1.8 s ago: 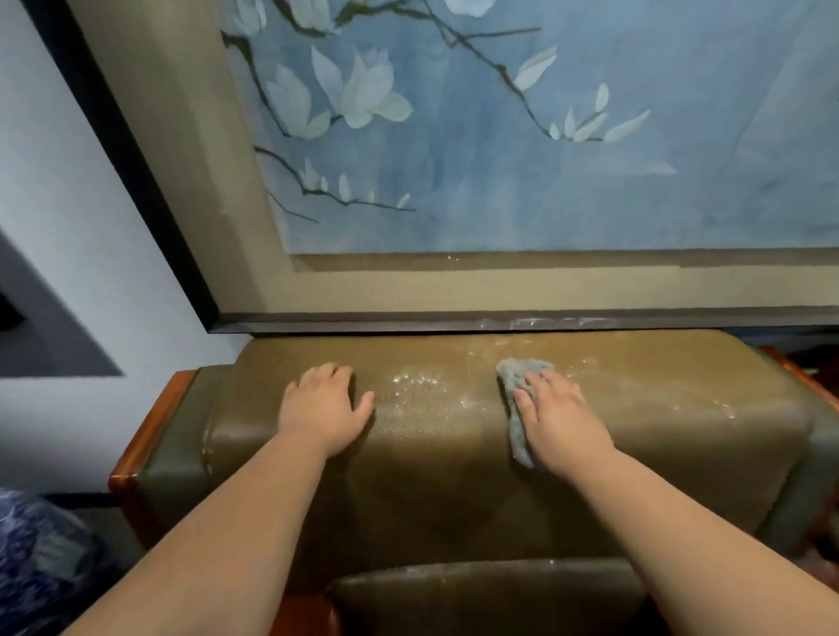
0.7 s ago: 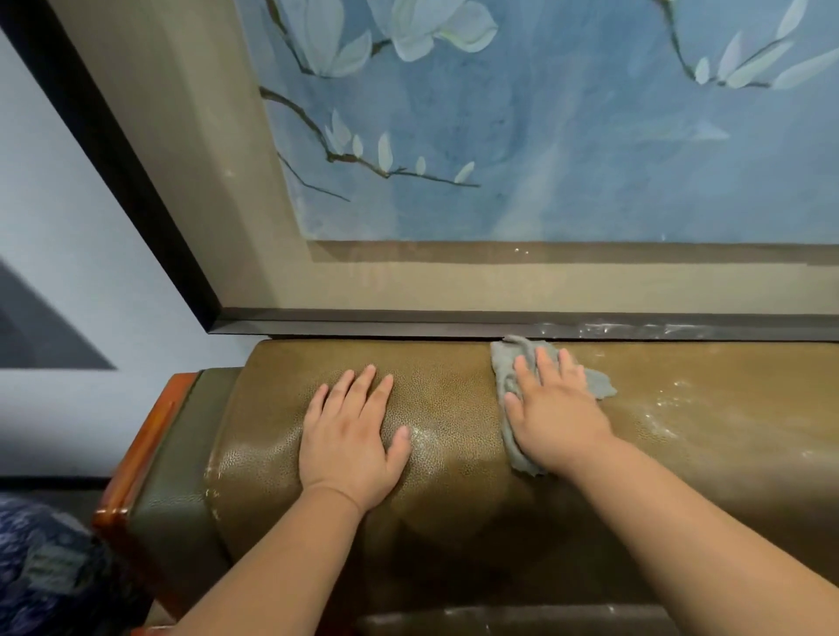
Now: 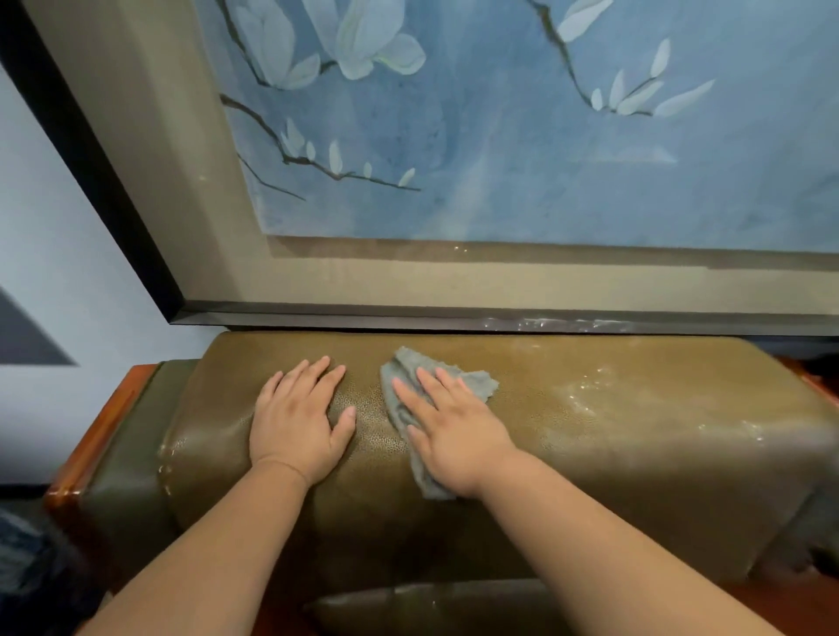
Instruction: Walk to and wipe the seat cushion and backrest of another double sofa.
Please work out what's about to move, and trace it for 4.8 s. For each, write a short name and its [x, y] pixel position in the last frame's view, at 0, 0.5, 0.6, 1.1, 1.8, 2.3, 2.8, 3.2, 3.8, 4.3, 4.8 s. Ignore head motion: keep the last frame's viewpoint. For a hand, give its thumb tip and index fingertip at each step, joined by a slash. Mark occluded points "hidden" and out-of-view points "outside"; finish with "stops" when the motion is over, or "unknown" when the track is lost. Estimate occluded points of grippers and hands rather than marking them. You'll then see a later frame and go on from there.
gray cleaning cloth: [426, 407] [517, 391] [566, 374] [618, 374] [679, 397] [711, 406] [689, 370] [725, 363] [634, 371] [639, 375] [522, 373]
left hand: [349, 404]/[338, 373] [465, 376]/[447, 347] [467, 375]/[448, 343] [465, 377]/[446, 347] [620, 388]/[602, 359] [611, 384]/[586, 353] [609, 385]/[586, 353] [608, 385]/[585, 353] [609, 384]/[577, 344] [611, 380]/[580, 348] [375, 387]/[352, 362]
right hand: [409, 420]/[403, 377] [504, 385]/[490, 358] [548, 357]/[539, 338] [600, 360]/[600, 337] [657, 403]/[653, 365] [693, 421]/[678, 388] [671, 375]/[662, 341] [697, 348]/[705, 334] [623, 374]/[608, 344] [617, 380]/[607, 350] [494, 385]/[492, 352]

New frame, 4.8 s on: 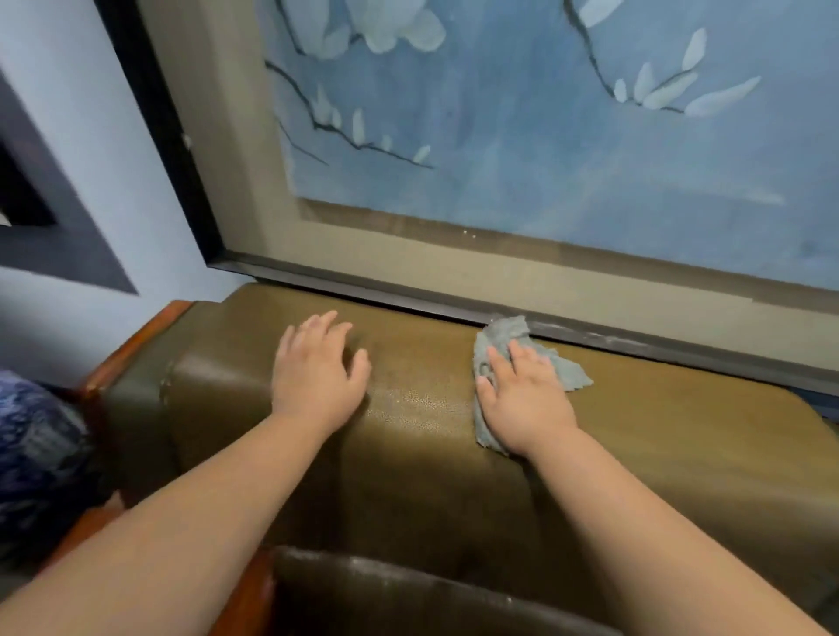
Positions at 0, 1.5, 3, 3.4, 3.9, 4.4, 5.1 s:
gray cleaning cloth: [514, 371] [325, 335] [251, 323] [248, 361] [247, 403] [268, 438] [210, 448]
left hand: [361, 349]/[348, 324] [281, 343]/[277, 320] [243, 373]/[226, 338] [214, 480]/[174, 431] [227, 470]/[194, 451] [241, 472]/[197, 453] [228, 542]/[197, 500]
right hand: [480, 375]/[490, 345] [298, 339]/[310, 314] [222, 327]/[228, 307] [224, 382]/[232, 341] [255, 455]/[231, 413] [281, 479]/[251, 439] [224, 490]/[190, 448]

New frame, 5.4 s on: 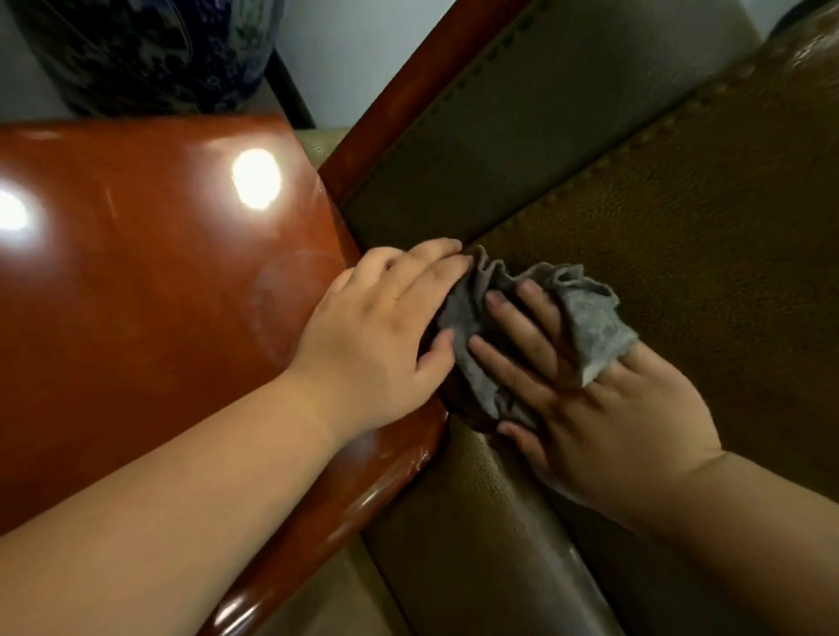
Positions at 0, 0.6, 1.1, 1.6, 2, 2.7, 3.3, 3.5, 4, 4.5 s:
gray cleaning cloth: [527, 338] [497, 212] [441, 301] [485, 282] [606, 240] [701, 297] [787, 460] [688, 599] outside outside
left hand: [449, 328]/[455, 258] [420, 331]/[377, 225] [419, 349]/[383, 229] [435, 354]/[391, 237] [442, 378]/[398, 245] [496, 438]/[408, 341] [506, 477]/[512, 374] [703, 525]/[806, 394] [810, 476]/outside outside
right hand: [518, 416]/[494, 328] [453, 295]/[457, 199] [440, 386]/[400, 319] [496, 384]/[455, 308] [566, 355]/[547, 257] [671, 401]/[657, 276] [699, 521]/[793, 458] [665, 620]/[724, 577] [743, 588]/outside outside

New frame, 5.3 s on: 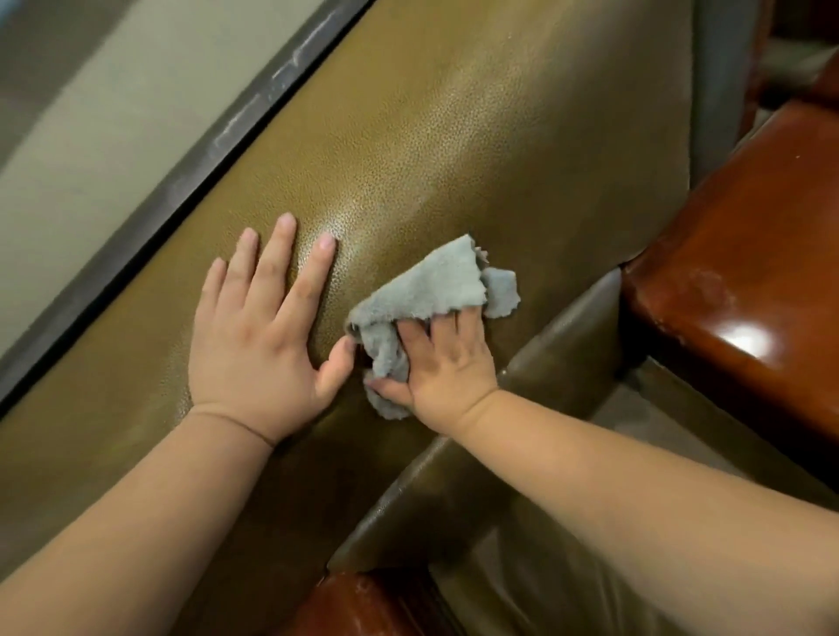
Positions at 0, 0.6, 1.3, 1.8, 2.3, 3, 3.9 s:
gray cleaning cloth: [426, 304] [574, 207] [634, 200] [592, 172] [643, 234] [595, 293] [516, 395]
left hand: [344, 331]/[321, 235] [490, 156]/[487, 49] [495, 162]/[475, 59] [492, 167]/[470, 72] [589, 82]/outside [601, 78]/outside [408, 350]/[433, 276]
right hand: [362, 372]/[389, 294] [546, 178]/[605, 177] [630, 171]/[663, 183] [534, 180]/[606, 130] [625, 220]/[667, 219] [571, 290]/[629, 266] [482, 407]/[517, 364]

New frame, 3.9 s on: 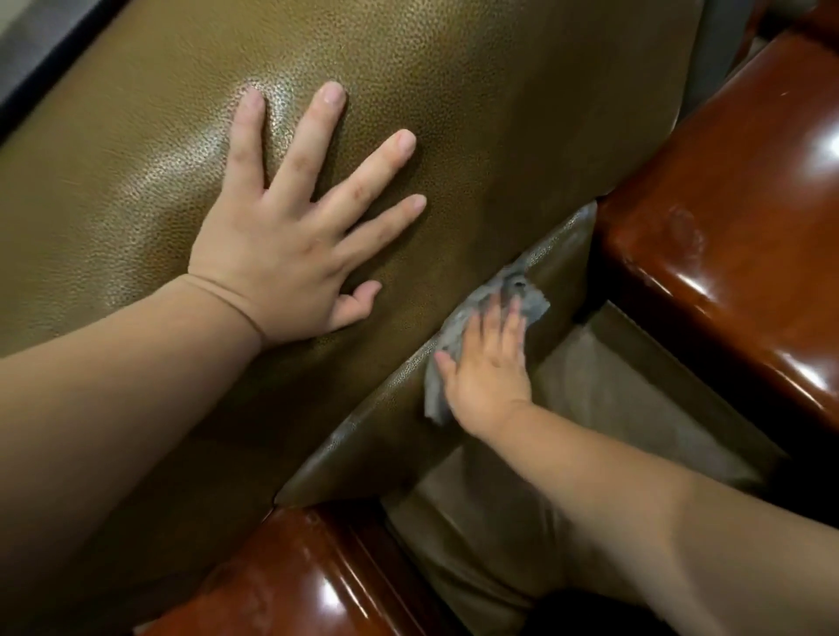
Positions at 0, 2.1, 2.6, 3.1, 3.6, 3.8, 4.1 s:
gray cleaning cloth: [480, 330] [363, 439] [360, 440] [399, 419] [474, 379] [428, 445] [548, 324]
left hand: [369, 268]/[403, 176] [386, 285]/[362, 199] [250, 464]/[290, 409] [284, 452]/[314, 404] [366, 435]/[390, 380] [477, 367]/[500, 312] [466, 370]/[496, 320]
right hand: [445, 341]/[483, 299] [317, 468]/[346, 419] [310, 461]/[349, 415] [362, 418]/[419, 389] [471, 363]/[510, 356] [409, 454]/[445, 418] [538, 312]/[569, 290]

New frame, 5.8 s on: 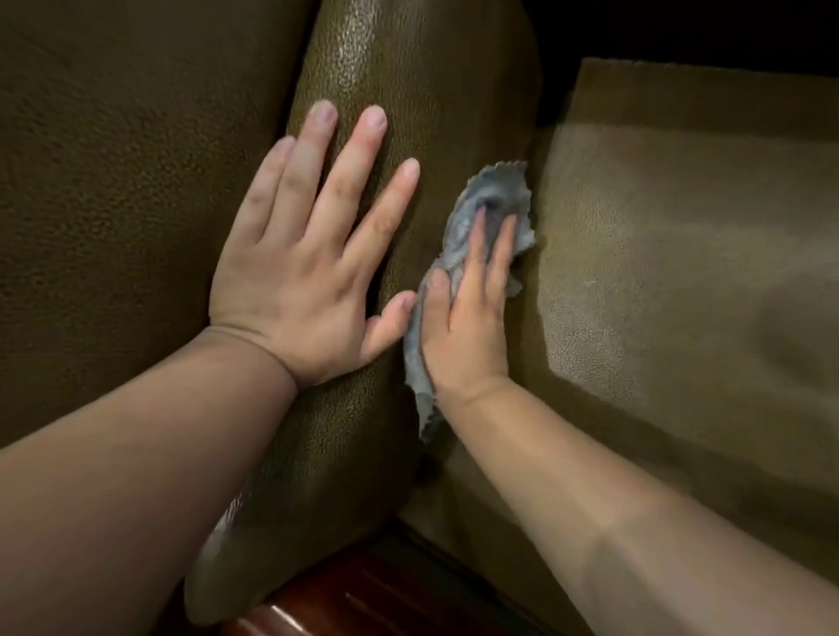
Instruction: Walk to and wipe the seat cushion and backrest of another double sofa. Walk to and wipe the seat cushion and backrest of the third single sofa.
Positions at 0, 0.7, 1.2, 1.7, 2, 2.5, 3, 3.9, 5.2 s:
gray cleaning cloth: [469, 275] [395, 476] [400, 457] [480, 193] [479, 133] [702, 289] hidden hidden hidden
left hand: [405, 271]/[391, 148] [409, 276]/[399, 142] [406, 268]/[395, 143] [403, 271]/[392, 148] [399, 274]/[389, 150] [496, 254]/[413, 163] unknown
right hand: [433, 268]/[477, 207] [348, 502]/[428, 428] [345, 492]/[418, 405] [432, 181]/[491, 117] [447, 140]/[481, 79] [696, 237]/[705, 219] unknown

